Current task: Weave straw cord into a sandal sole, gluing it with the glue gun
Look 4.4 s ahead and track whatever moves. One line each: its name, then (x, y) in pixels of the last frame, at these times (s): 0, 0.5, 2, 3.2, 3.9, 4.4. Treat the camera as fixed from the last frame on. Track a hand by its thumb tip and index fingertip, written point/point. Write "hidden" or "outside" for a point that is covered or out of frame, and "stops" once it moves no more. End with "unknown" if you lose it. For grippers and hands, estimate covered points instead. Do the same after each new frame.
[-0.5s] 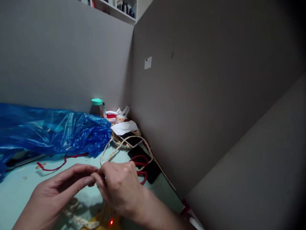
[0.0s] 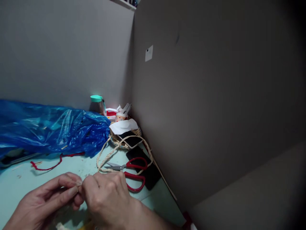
short braided straw cord piece: hidden hidden hidden (99, 131) outside outside
right hand: (79, 202)/(87, 191) (72, 203)/(84, 202) (134, 139)/(136, 135) (100, 134)/(105, 139) outside (69, 216)/outside

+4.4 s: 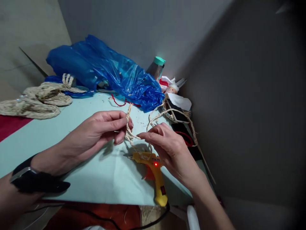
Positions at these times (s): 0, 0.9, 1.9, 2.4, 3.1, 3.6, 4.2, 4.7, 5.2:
coiled straw sole with trailing cord: (125, 129) (125, 129) (126, 132) (125, 124) (132, 121) (136, 126) (135, 130) (125, 121) (122, 122)
short braided straw cord piece: (129, 130) (139, 145) (143, 132) (139, 124) (139, 125) (142, 126) (148, 125) (138, 128) (137, 134)
left hand: (133, 122)/(131, 129) (143, 141)/(139, 149) (124, 128)/(128, 130) (121, 122)/(127, 123) (128, 113)/(136, 105) (136, 117)/(140, 108) (141, 127)/(143, 115) (131, 117)/(131, 110) (125, 112)/(127, 105)
right hand: (152, 139)/(137, 138) (142, 142)/(140, 137) (150, 129)/(146, 128) (148, 123)/(144, 121) (148, 128)/(138, 126) (150, 125)/(140, 125) (143, 128)/(146, 113) (151, 121)/(154, 115) (149, 122)/(151, 116)

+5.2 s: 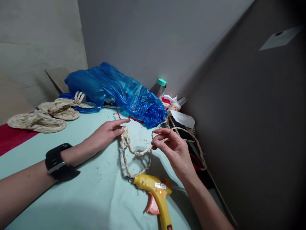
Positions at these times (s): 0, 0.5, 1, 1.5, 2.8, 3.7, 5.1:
coiled straw sole with trailing cord: (125, 138) hidden hidden hidden (123, 140) (125, 140) (129, 144)
short braided straw cord piece: (140, 153) (138, 152) (140, 151) (135, 136) (130, 134) (134, 131) (139, 136)
left hand: (129, 128)/(131, 121) (137, 139)/(137, 146) (138, 151)/(143, 131) (137, 139)/(137, 136) (119, 140)/(127, 136) (127, 145)/(127, 136) (130, 144)/(136, 138)
right hand: (154, 141)/(155, 134) (154, 141)/(154, 134) (144, 139)/(154, 119) (133, 136)/(149, 114) (136, 144)/(134, 146) (139, 149)/(134, 151) (147, 160)/(142, 163)

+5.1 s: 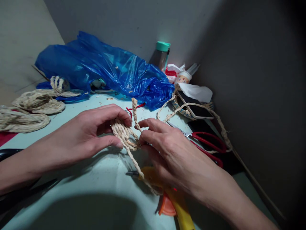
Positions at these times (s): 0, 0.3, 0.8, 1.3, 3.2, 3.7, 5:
coiled straw sole with trailing cord: (124, 134) (124, 130) (124, 127) (122, 123) (126, 124) (126, 136) (116, 138)
short braided straw cord piece: (136, 121) (134, 120) (138, 116) (138, 114) (109, 106) hidden (89, 84)
left hand: (125, 133)/(132, 125) (125, 138)/(137, 139) (123, 135)/(133, 144) (122, 130)/(132, 142) (111, 111)/(126, 90) (122, 138)/(138, 136) (89, 86)/(86, 95)
right hand: (152, 152)/(145, 157) (157, 153)/(136, 155) (141, 143)/(132, 132) (139, 140)/(137, 111) (145, 134)/(145, 137) (140, 137)/(139, 141) (219, 105)/(208, 103)

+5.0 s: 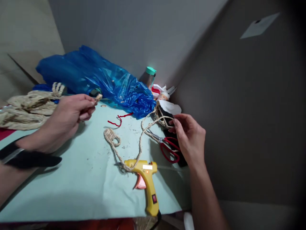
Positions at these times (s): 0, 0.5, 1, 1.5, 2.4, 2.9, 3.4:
short braided straw cord piece: (97, 99) (118, 96) (109, 95) (113, 108) (135, 119) (135, 119) hidden
red-handled scissors: (165, 144) (163, 143) (175, 144) (134, 146) (143, 154) (170, 152) (163, 143)
left hand: (96, 100)/(93, 106) (121, 108)/(117, 107) (113, 107)/(110, 104) (112, 114)/(113, 111) (132, 132)/(128, 134) (117, 101)/(112, 106) (174, 111)/(173, 107)
right hand: (175, 120)/(171, 118) (169, 147)/(164, 142) (175, 152)/(173, 142) (121, 155)/(126, 139) (141, 156)/(134, 157) (172, 156)/(169, 150) (164, 150)/(163, 144)

